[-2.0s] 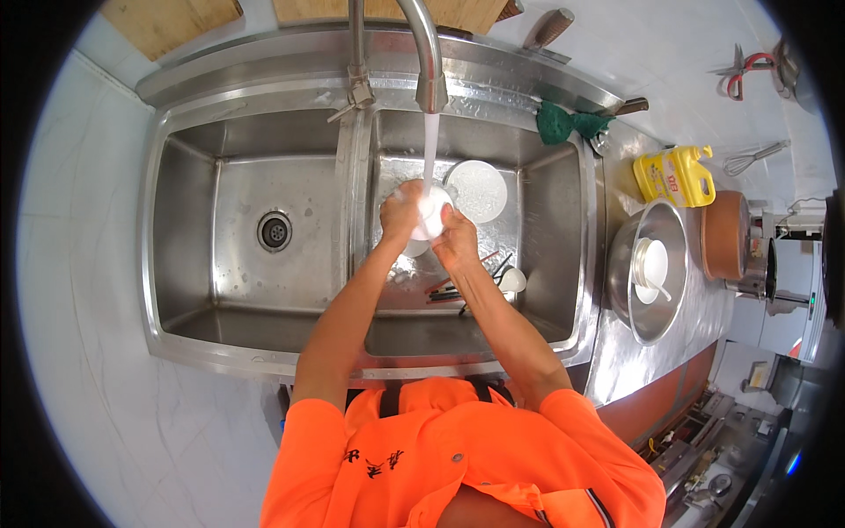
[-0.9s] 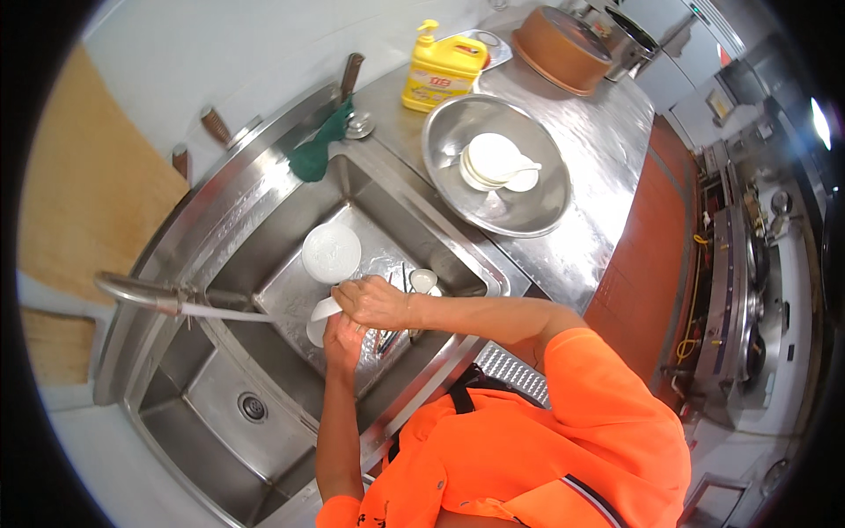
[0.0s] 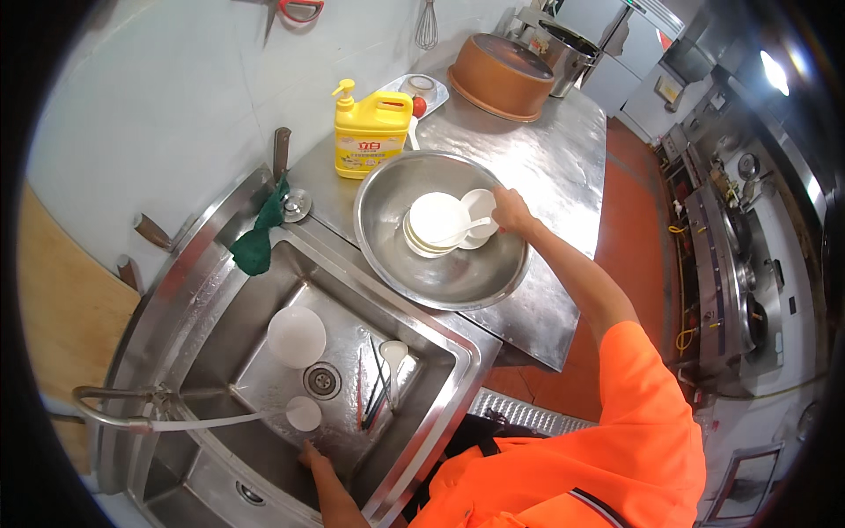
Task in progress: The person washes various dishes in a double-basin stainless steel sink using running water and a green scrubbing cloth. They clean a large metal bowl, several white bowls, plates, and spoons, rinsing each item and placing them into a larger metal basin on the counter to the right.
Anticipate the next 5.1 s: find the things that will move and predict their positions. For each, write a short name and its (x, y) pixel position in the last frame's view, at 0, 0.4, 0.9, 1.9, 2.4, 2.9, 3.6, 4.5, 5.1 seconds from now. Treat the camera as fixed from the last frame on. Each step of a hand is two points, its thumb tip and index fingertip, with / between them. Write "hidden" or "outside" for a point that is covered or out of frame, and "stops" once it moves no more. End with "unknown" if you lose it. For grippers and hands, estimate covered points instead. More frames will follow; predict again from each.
small white saucer: (481, 213) (480, 226) (484, 228) (477, 229) stops
small white saucer: (304, 413) (303, 409) (302, 414) (261, 429) (264, 427) (264, 413) (272, 428) (247, 420) (263, 430)
left hand: (302, 436)/(307, 442) (303, 418)/(308, 418) (308, 425)/(297, 422) (276, 428)/(253, 415) (265, 422)/(254, 410) (263, 412)/(249, 405) (252, 411)/(258, 409) (286, 426)/(272, 403) (255, 420)/(255, 415)
right hand: (499, 210)/(498, 211) (499, 218)/(500, 222) (504, 216)/(504, 215) (276, 411)/(283, 407) (274, 412)/(276, 405) (271, 406)/(272, 397) (268, 409)/(271, 404) (263, 393)/(266, 390) (264, 404)/(268, 395)

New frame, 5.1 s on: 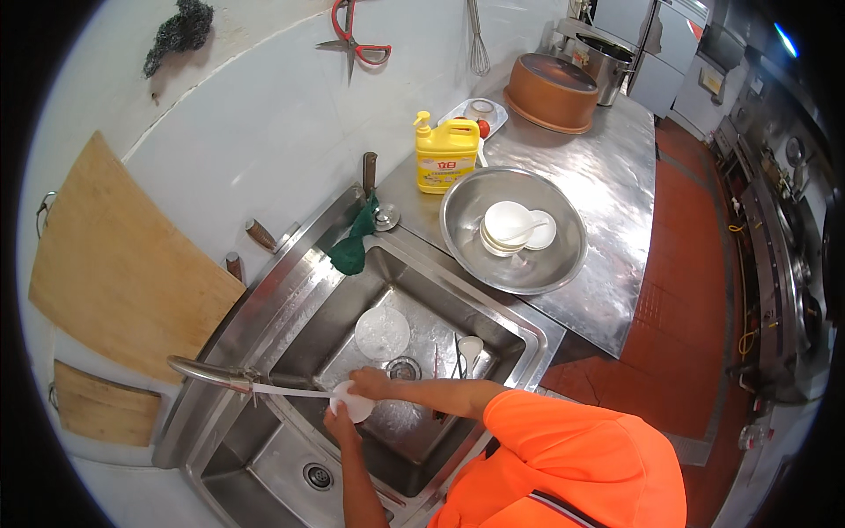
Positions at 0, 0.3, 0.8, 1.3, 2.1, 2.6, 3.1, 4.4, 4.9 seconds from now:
small white saucer: (353, 401) (342, 398) (348, 390) (346, 395) (353, 383) (352, 386) (365, 391) (412, 367) (556, 190)
left hand: (340, 402)/(339, 399) (343, 400)/(339, 397) (352, 402)/(336, 391) (341, 397)/(335, 393) (356, 389)/(336, 375) (321, 375)/(339, 373) (353, 395)/(348, 392) (377, 386)/(381, 386) (388, 402)/(391, 399)
right hand: (350, 388)/(355, 381) (356, 397)/(358, 381) (360, 386)/(356, 378) (358, 396)/(356, 379) (365, 381)/(365, 381) (361, 395)/(359, 398) (372, 387)/(371, 374) (429, 355)/(415, 344) (563, 184)/(561, 181)

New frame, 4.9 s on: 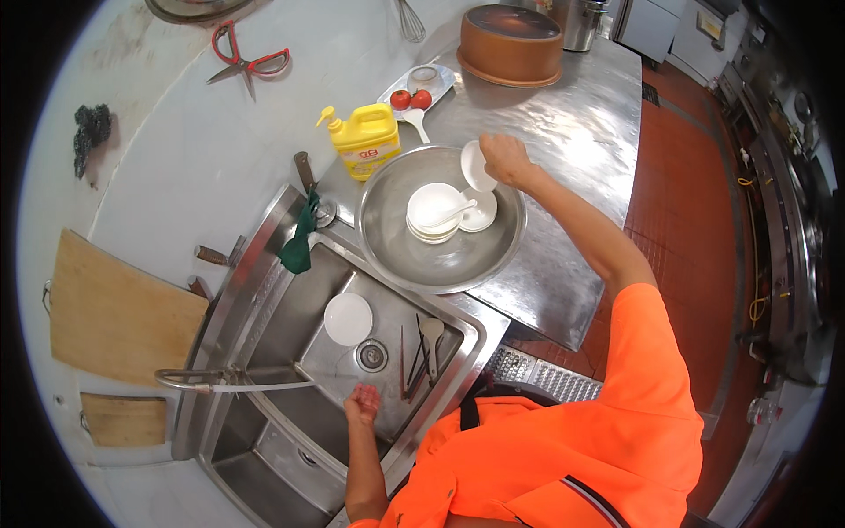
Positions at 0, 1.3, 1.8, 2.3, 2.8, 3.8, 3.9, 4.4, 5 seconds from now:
small white saucer: (477, 166) (482, 212) stops
large white plate: (347, 318) (347, 318) (347, 318) (347, 318) (349, 326) (332, 359) (332, 361) (325, 386) (324, 374)
left hand: (355, 387)/(359, 383) (362, 410)/(365, 405) (391, 391)/(391, 388) (354, 346)/(361, 350) (356, 340)/(356, 342) (329, 376)/(325, 377) (328, 379)/(323, 378) (330, 373)/(313, 361) (320, 383)/(314, 382)
right hand: (492, 156)/(490, 152) (496, 167)/(492, 167) (388, 309)/(382, 306) (441, 372)/(437, 370) (452, 368)/(450, 365) (400, 348)/(401, 348) (374, 344)/(376, 332) (342, 364)/(343, 368) (348, 356)/(351, 357)

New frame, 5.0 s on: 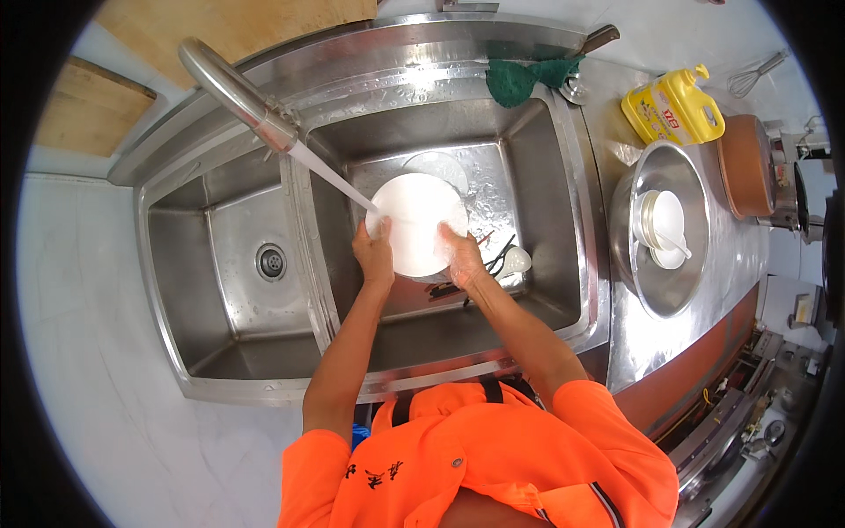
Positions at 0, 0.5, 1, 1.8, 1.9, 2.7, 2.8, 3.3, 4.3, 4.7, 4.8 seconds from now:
large white plate: (416, 224) (405, 241) (433, 240) (412, 237) (408, 237) (405, 227) (407, 232) (396, 252) (412, 227) (420, 213) (408, 213)
left hand: (389, 222)/(377, 212) (427, 223)/(410, 195) (410, 266)/(426, 250) (377, 228)/(386, 222) (374, 224)/(382, 221) (384, 233)/(379, 216) (386, 238)/(381, 221) (407, 209)/(392, 189) (394, 230)/(385, 197) (396, 237)/(388, 204) (390, 221)/(380, 190)
right hand: (446, 222)/(439, 221) (431, 232)/(429, 241) (446, 214)/(437, 220) (416, 231)/(418, 219) (413, 233)/(416, 220) (449, 245)/(436, 217) (457, 225)/(457, 202) (429, 242)/(425, 231) (430, 207)/(419, 203) (438, 201)/(427, 195) (425, 203)/(417, 197)

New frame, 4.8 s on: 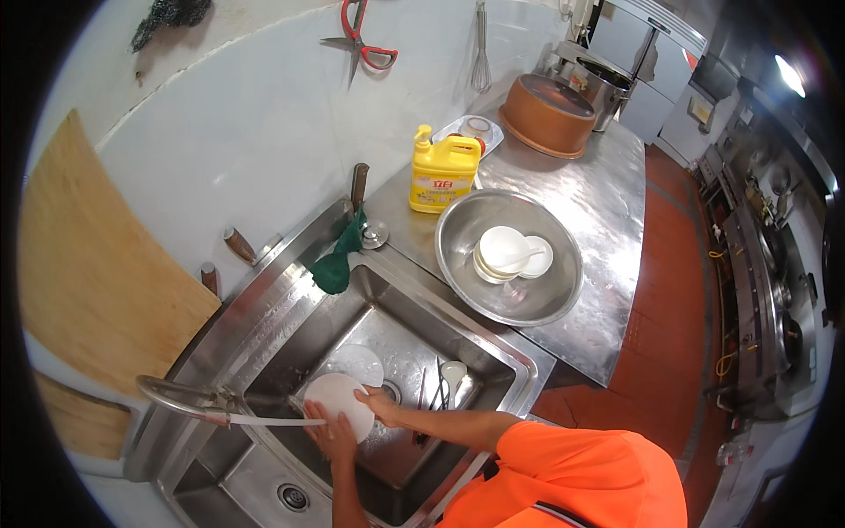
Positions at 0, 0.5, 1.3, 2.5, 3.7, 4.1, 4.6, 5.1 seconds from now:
large white plate: (339, 408) (332, 401) (342, 416) (336, 409) (360, 412) (353, 407) (373, 419) (495, 227)
left hand: (341, 419)/(317, 404) (340, 436)/(312, 430) (345, 432)/(329, 422) (349, 430)/(338, 421) (357, 425)/(351, 418) (361, 421)/(354, 416) (349, 416)/(349, 398) (375, 419)/(374, 407)
right hand: (352, 391)/(346, 390) (352, 386)/(346, 382) (350, 393)/(356, 389) (345, 377)/(355, 390) (384, 401)/(380, 387) (381, 404)/(370, 394) (412, 406)/(391, 400) (543, 218)/(528, 209)

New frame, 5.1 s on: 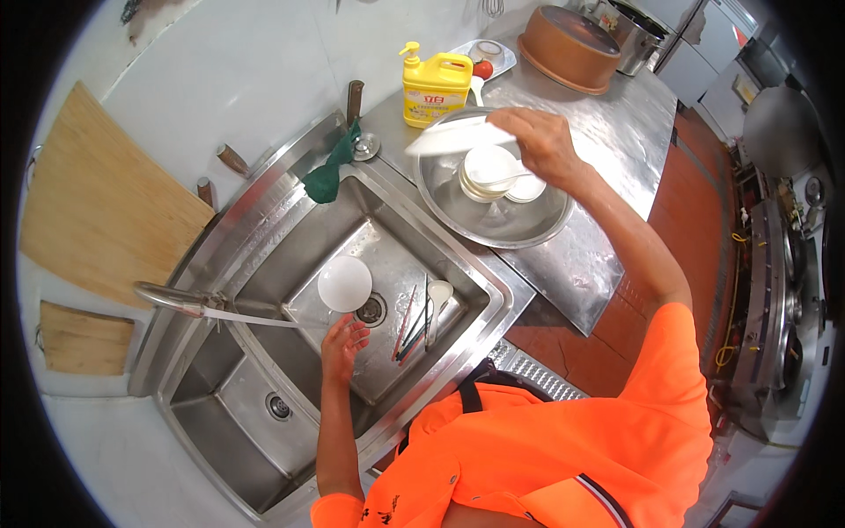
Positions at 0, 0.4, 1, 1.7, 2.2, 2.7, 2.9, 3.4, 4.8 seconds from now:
large white plate: (461, 136) (487, 129) (480, 139) (490, 135) (491, 138) (493, 138) (491, 139) (520, 109) (497, 222)
left hand: (347, 326)/(350, 315) (343, 347)/(344, 336) (348, 344)/(349, 334) (347, 346)/(348, 338) (347, 350)/(349, 342) (349, 353)/(351, 346) (350, 355)/(352, 348) (350, 330)/(352, 322) (353, 347)/(355, 339)
right hand: (517, 132)/(497, 120) (515, 121)/(501, 110) (502, 125)/(494, 116) (514, 122)/(518, 117) (513, 123)/(517, 114) (518, 121)/(521, 114) (518, 121)/(520, 114) (549, 95)/(554, 91) (531, 237)/(522, 224)

